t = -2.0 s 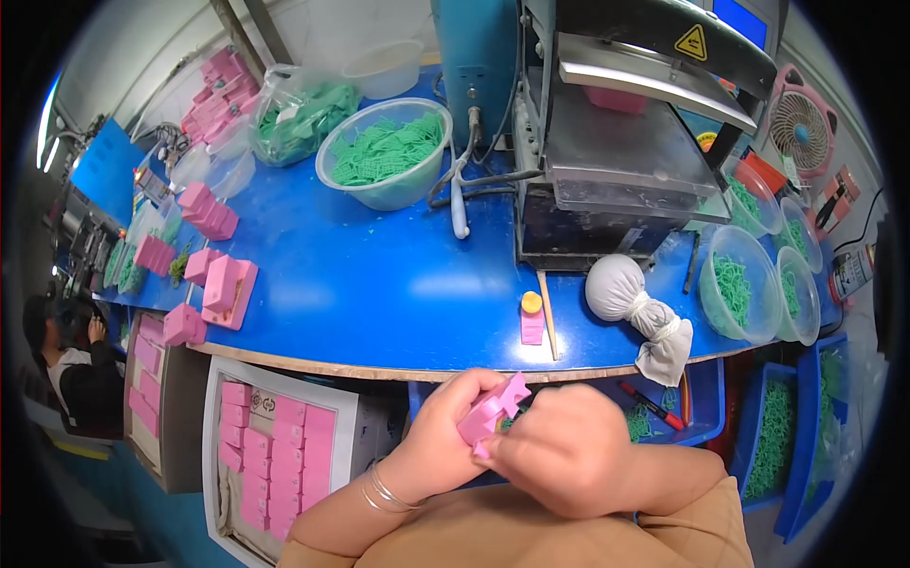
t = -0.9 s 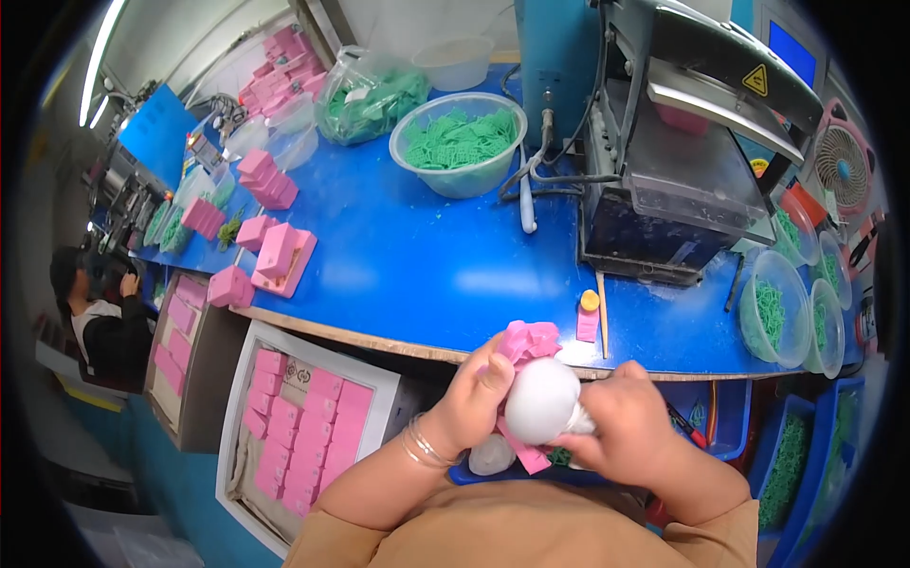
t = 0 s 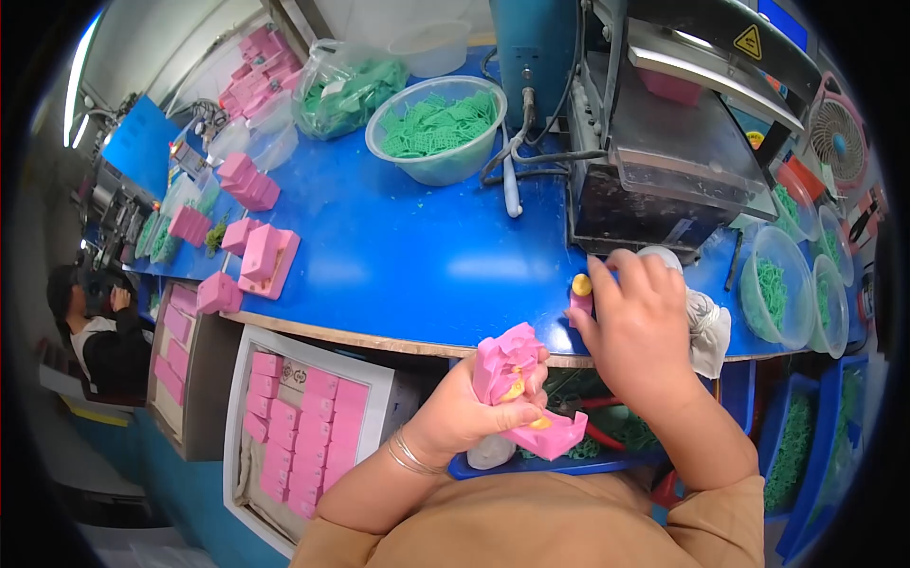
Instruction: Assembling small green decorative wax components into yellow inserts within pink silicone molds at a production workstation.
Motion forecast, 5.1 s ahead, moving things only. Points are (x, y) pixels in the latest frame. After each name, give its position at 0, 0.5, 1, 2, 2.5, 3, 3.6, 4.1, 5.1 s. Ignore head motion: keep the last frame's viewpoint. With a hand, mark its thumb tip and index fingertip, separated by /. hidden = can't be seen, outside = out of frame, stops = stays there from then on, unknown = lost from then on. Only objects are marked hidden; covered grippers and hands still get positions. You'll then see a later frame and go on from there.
pink silicone mold: (520, 393) (544, 405) (539, 406) (564, 468) (567, 425) (561, 427) (540, 429) (560, 414) (561, 428)
pink mold insert with yellow tip: (580, 295) (595, 342) (605, 343) hidden hidden hidden hidden hidden hidden
left hand: (538, 415)/(539, 353) (548, 404)/(556, 363) (524, 396)/(533, 356) (548, 442)/(562, 415) (562, 435)/(549, 398) (553, 420)/(553, 389) (540, 395)/(536, 380) (541, 408)/(544, 361) (553, 460)/(579, 397)
right hand: (589, 317)/(601, 282) (568, 378)/(563, 331) (587, 373)/(578, 323) (537, 424)/(563, 385) (555, 403)/(577, 383) (544, 424)/(558, 377) (534, 441)/(546, 410) (565, 404)/(574, 375) (565, 457)/(582, 390)

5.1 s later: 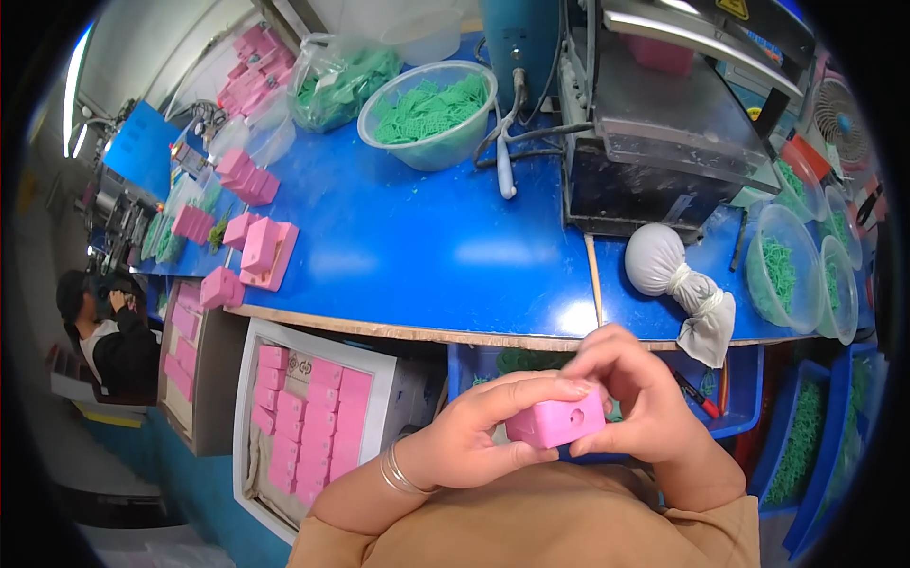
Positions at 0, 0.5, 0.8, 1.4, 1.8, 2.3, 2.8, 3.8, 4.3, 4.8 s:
pink silicone mold: (557, 417) (468, 298) (447, 302) (488, 310) (544, 358) (563, 359) (726, 150) hidden hidden hidden
pink silicone mold: (658, 54) (658, 54) (715, 127) (516, 217) (431, 260) (431, 260) (443, 263) (339, 372) (299, 364) (300, 363)
clear plastic plate: (678, 118) (677, 138) (677, 239) (532, 397) (540, 372) (574, 378) (713, 264) hidden hidden hidden
left hand: (550, 450)/(576, 385) (474, 355)/(462, 257) (464, 351)/(440, 260) (501, 358)/(475, 238) (539, 394)/(532, 343) (566, 422)/(560, 363) (472, 282)/(426, 225) (372, 381)/(341, 360) (310, 372)/(308, 368) (303, 402)/(283, 390)
right hand: (562, 447)/(580, 378) (750, 160)/(695, 180) (756, 354)/(694, 293) (591, 449)/(547, 390) (577, 452)/(540, 399) (585, 460)/(555, 423) (804, 365)/(737, 270) unknown

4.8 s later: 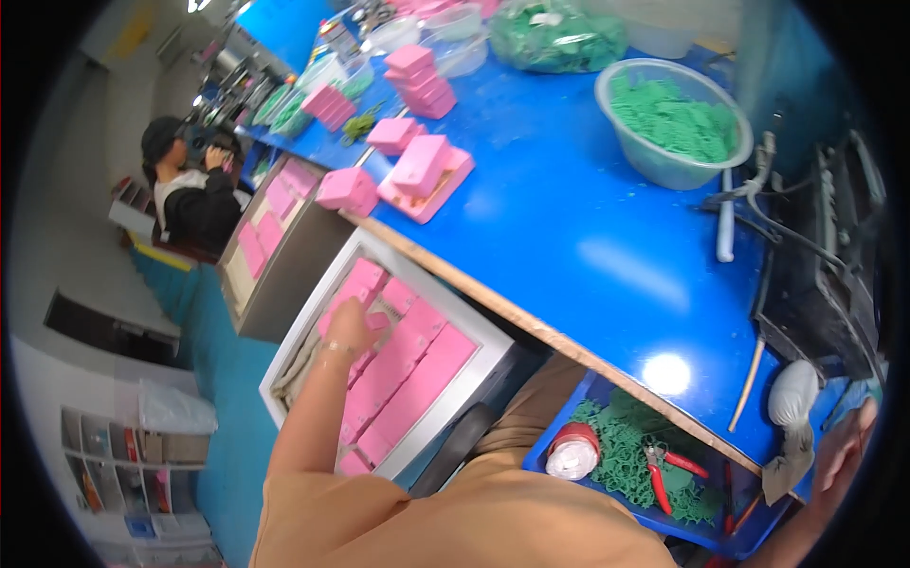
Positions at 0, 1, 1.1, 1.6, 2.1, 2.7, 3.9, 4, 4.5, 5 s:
pink silicone mold: (373, 327) (629, 466) (627, 466) (634, 432) (661, 467) (638, 462) (645, 468) (647, 463) (645, 461) (648, 468)
pink mold insert with yellow tip: hidden (661, 474) (658, 473) (727, 384) (720, 370) stops
small green wax ring: hidden hidden hidden hidden (677, 469) (642, 439) (643, 464) (645, 464) (653, 462) (645, 468)
left hand: (378, 334)/(362, 313) (647, 491)/(637, 452) (649, 480)/(634, 449) (584, 440)/(638, 378) (625, 517)/(673, 437) (647, 442)/(671, 411) (650, 422)/(667, 419) (657, 452)/(671, 418) (661, 451)/(671, 414) (655, 443)/(674, 408)

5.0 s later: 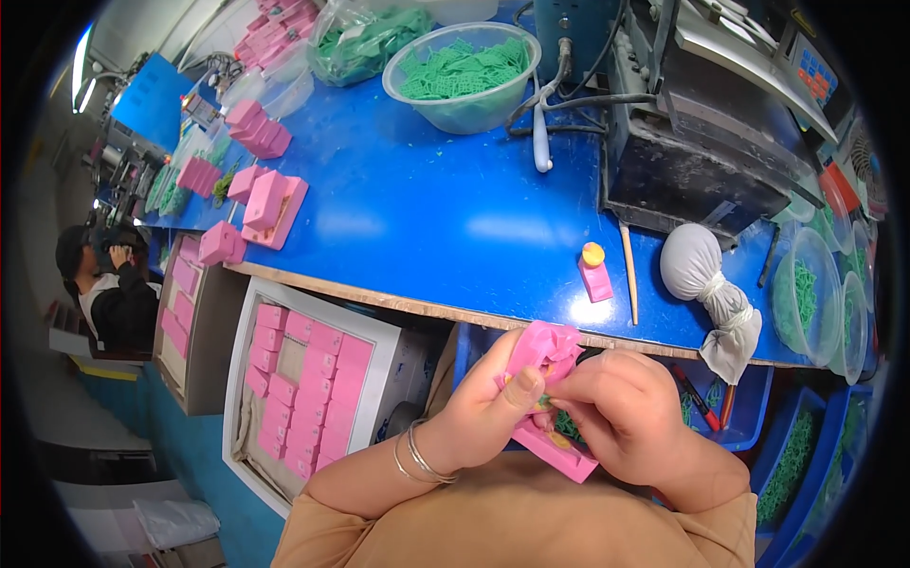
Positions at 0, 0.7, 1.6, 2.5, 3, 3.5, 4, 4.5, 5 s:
pink silicone mold: (546, 398) (542, 386) (481, 266) stops
small green wax ring: (545, 399) (552, 393) (566, 352) (581, 384) (595, 393) stops
left hand: (535, 368)/(560, 329) (542, 403)/(544, 325) (580, 386)/(580, 351) (571, 398)/(580, 379) (569, 404)/(583, 383) (571, 407)/(585, 386) unknown
right hand: (566, 409)/(559, 391) (586, 411)/(579, 380) (589, 387)/(581, 371) (593, 399)/(599, 380) (596, 393)/(601, 381) (591, 397)/(596, 384) (582, 402)/(590, 390) (595, 393)/(599, 381) (594, 392)/(597, 380)

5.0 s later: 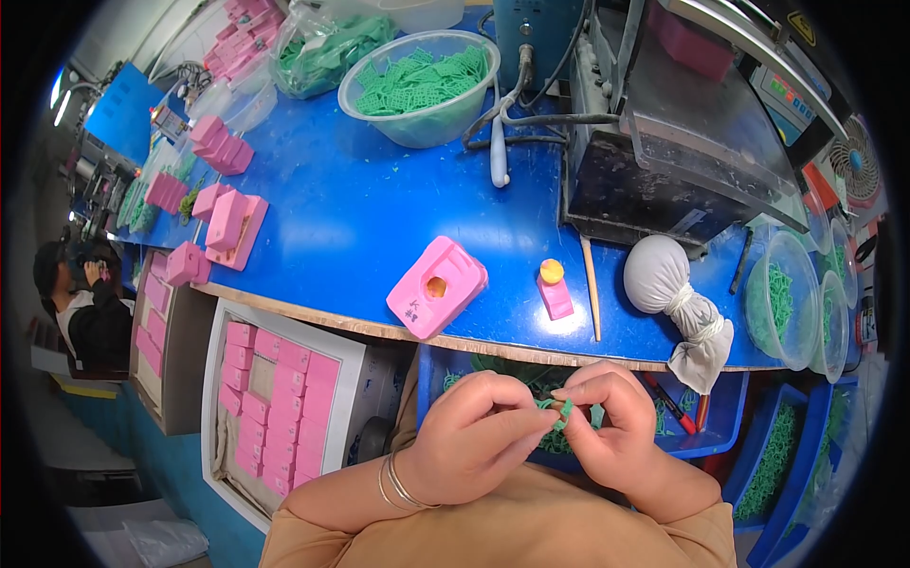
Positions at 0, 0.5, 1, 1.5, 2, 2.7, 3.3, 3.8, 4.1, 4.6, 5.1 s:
pink silicone mold: (437, 287) (437, 287) (437, 287) (476, 345) (459, 390) (498, 402) (539, 443) (527, 436) (521, 433) (517, 412) (504, 415)
white cloth powder pouch: (677, 301) (677, 301) (677, 301) (677, 301) (669, 288) (544, 389) (678, 302) stops
pink mold insert with yellow tip: (555, 290) (555, 290) (555, 290) (555, 290) (555, 290) (555, 290) (555, 290) (555, 290) (555, 290) (529, 312) (520, 404)
small green wax ring: (557, 412) (569, 392) (857, 270) hidden hidden hidden hidden hidden hidden hidden hidden
left hand: (538, 430)/(551, 415) (523, 400)/(530, 412) (478, 361)/(458, 317) (489, 373)/(467, 320) (423, 335)/(473, 352) (476, 330)/(533, 335) (541, 444)/(563, 396) (532, 438)/(549, 384) (520, 433)/(533, 377) (480, 413)/(497, 380) (482, 413)/(506, 372)
right hand: (561, 408)/(563, 397) (574, 403)/(583, 402) (849, 278)/(848, 286) (679, 423)/(695, 398) (658, 349)/(668, 299) (590, 416)/(569, 410) (534, 422)/(548, 360) (548, 401)/(540, 359) (556, 376)/(561, 331) (557, 337)/(564, 319) (551, 437)/(538, 401)

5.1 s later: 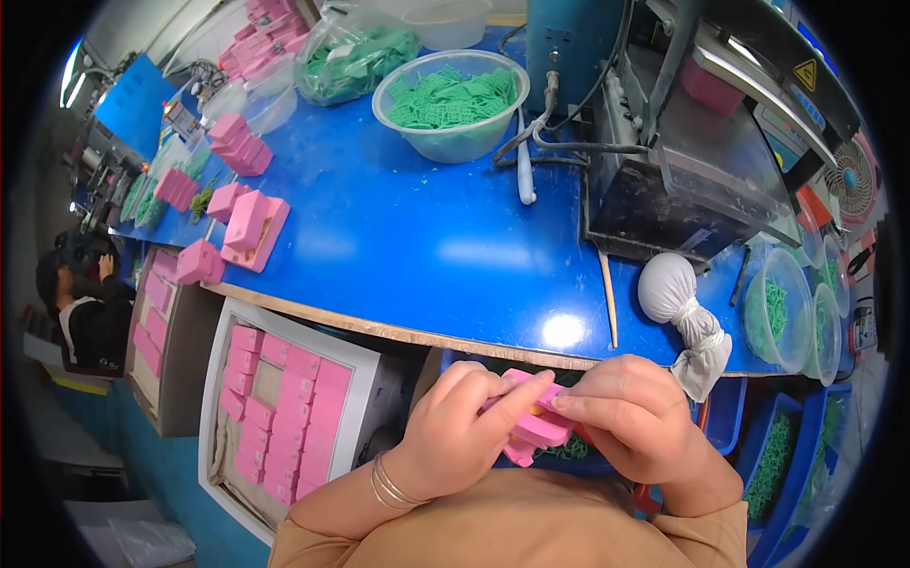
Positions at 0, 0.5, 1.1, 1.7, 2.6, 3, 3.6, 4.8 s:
pink silicone mold: (710, 88) (710, 88) (710, 88) (710, 88) (710, 88) (710, 88) (710, 88) (762, 217)
pink silicone mold: (532, 415) (541, 477) (559, 448) (545, 450) (555, 431) (556, 429) (546, 416) (441, 357)
clear plastic plate: (719, 158) (719, 158) (719, 158) (719, 158) (719, 158) (719, 158) (719, 158) (707, 321)
left hand: (503, 417)/(530, 376) (526, 457)/(547, 432) (544, 441)/(543, 410) (552, 429)/(540, 398) (550, 427)/(546, 386) (549, 425)/(565, 373) (543, 453)/(556, 387) (532, 438)/(373, 248)
right hand: (573, 435)/(564, 400) (529, 445)/(570, 425) (539, 442)/(562, 413) (532, 463)/(521, 421) (567, 416)/(571, 386) (569, 412)/(576, 379) (563, 432)/(591, 396) (745, 443)/(712, 329)

